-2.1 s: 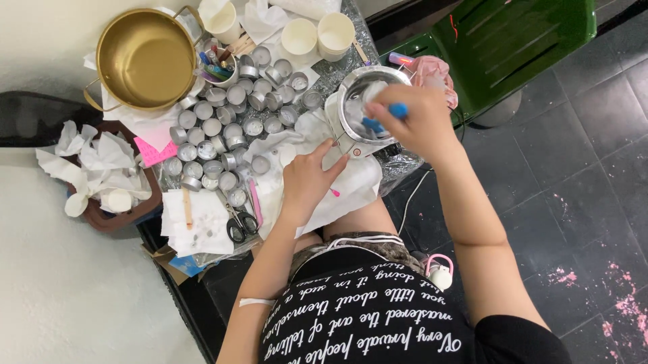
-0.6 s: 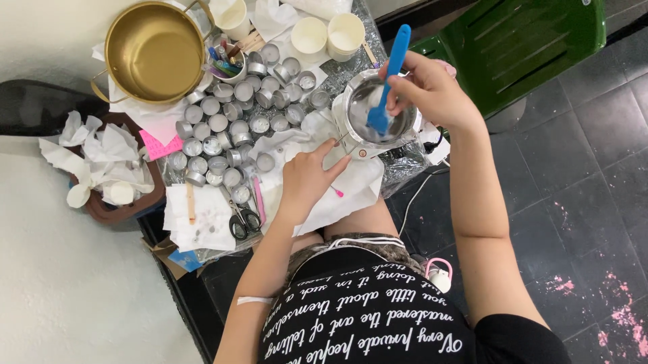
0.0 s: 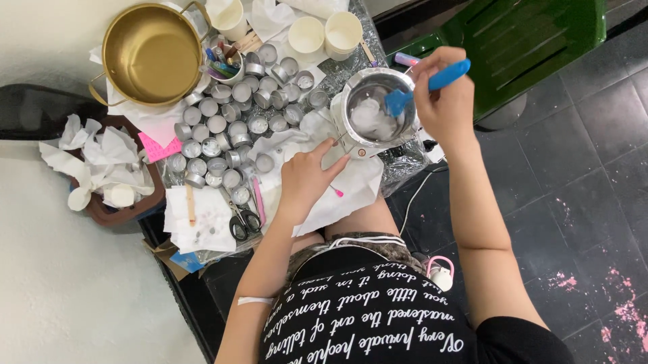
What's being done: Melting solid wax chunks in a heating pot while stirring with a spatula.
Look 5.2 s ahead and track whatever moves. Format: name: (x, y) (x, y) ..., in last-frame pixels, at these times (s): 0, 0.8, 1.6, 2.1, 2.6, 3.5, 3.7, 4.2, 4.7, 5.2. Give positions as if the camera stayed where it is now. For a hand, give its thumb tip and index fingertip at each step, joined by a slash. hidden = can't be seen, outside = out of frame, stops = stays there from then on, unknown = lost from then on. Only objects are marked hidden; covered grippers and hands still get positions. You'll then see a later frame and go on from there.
blue silicone spatula: (423, 89) (422, 93) (436, 85) (414, 97) (459, 92) (441, 87) (448, 89) (456, 92) (404, 101) (413, 101)
right hand: (421, 69)/(427, 64) (439, 84)/(431, 82) (466, 70)/(459, 68) (433, 69)/(434, 67) (484, 86)/(485, 78) (477, 66)/(465, 65) (488, 67)/(474, 66) (495, 84)/(486, 80) (406, 95)/(408, 97) (422, 105)/(426, 98)

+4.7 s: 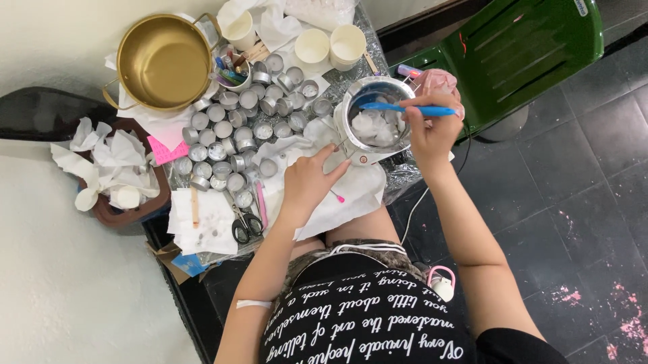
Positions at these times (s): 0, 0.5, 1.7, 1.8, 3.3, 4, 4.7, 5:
blue silicone spatula: (406, 108) (414, 109) (408, 89) (403, 93) (442, 125) (431, 126) (401, 125) (421, 104)
right hand: (408, 103)/(410, 104) (423, 113)/(427, 105) (421, 86)/(419, 86) (410, 97)/(412, 91) (473, 102)/(462, 110) (462, 113)/(451, 117) (405, 112)/(403, 119) (439, 73)/(431, 83)

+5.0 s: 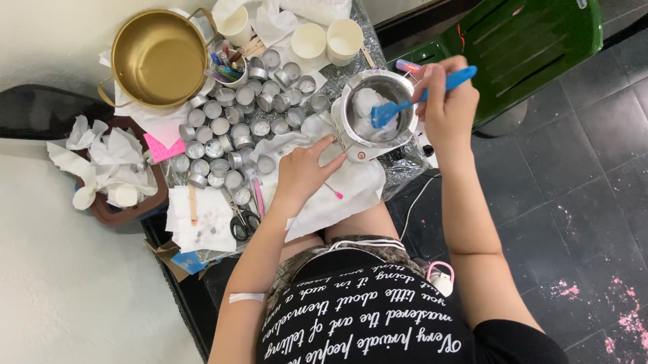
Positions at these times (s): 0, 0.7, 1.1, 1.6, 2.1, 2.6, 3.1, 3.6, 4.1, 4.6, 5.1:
blue silicone spatula: (419, 98) (439, 117) (433, 108) (415, 113) (438, 116) (421, 98) (421, 113) (411, 107) (426, 111) (430, 87) (420, 103)
right hand: (437, 66)/(430, 76) (452, 98)/(452, 104) (442, 99)/(444, 98) (413, 109)/(419, 106) (434, 104)/(453, 93) (422, 94)/(426, 87) (432, 106)/(448, 98) (423, 98)/(433, 95) (434, 108)/(439, 102) (450, 69)/(453, 70) (413, 85)/(425, 83)

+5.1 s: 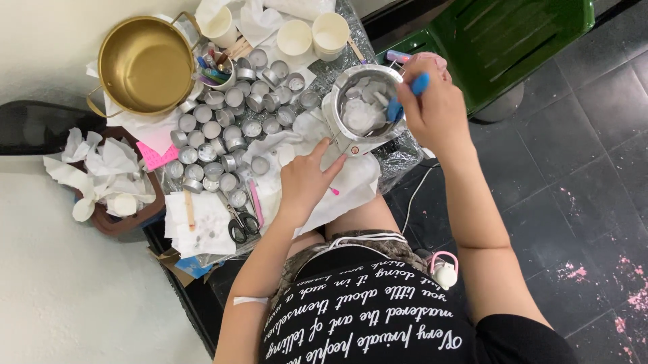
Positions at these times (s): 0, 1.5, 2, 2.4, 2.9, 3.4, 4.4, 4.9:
blue silicone spatula: (406, 96) (420, 97) (425, 113) (415, 116) (401, 114) (428, 102) (405, 105) (405, 104)
right hand: (398, 78)/(409, 75) (438, 99)/(439, 90) (440, 97)/(440, 98) (425, 100)/(431, 97) (422, 118)/(420, 108) (451, 95)/(447, 87) (419, 103)/(417, 99) (419, 100)/(419, 96)

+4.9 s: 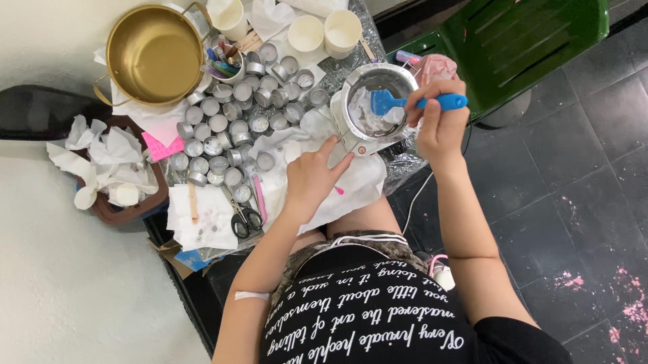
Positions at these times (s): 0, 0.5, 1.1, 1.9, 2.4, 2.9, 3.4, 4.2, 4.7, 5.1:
blue silicone spatula: (416, 103) (447, 103) (428, 103) (442, 87) (450, 99) (426, 105) (443, 95) (430, 76) (421, 98) (418, 90)
right hand: (431, 99)/(430, 96) (461, 97)/(460, 93) (441, 99)/(441, 93) (467, 75)/(464, 76) (479, 84)/(482, 85) (442, 102)/(447, 101) (460, 84)/(461, 79) (455, 45)/(450, 52) (428, 94)/(427, 93) (425, 89)/(424, 82)

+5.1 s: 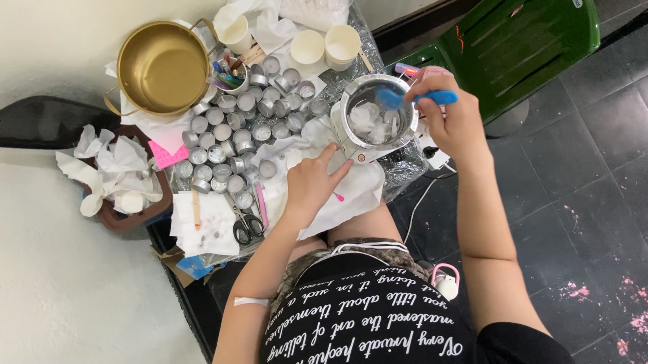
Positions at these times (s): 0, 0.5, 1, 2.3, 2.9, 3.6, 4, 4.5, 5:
blue silicone spatula: (414, 98) (434, 92) (418, 115) (404, 119) (418, 118) (395, 90) (405, 92) (409, 83) (405, 80)
right hand: (421, 98)/(420, 91) (458, 74)/(451, 76) (426, 120)/(424, 117) (402, 121)/(417, 113) (428, 124)/(435, 116) (388, 78)/(394, 68) (407, 70)/(417, 74) (409, 60)/(419, 41) (408, 66)/(419, 58)

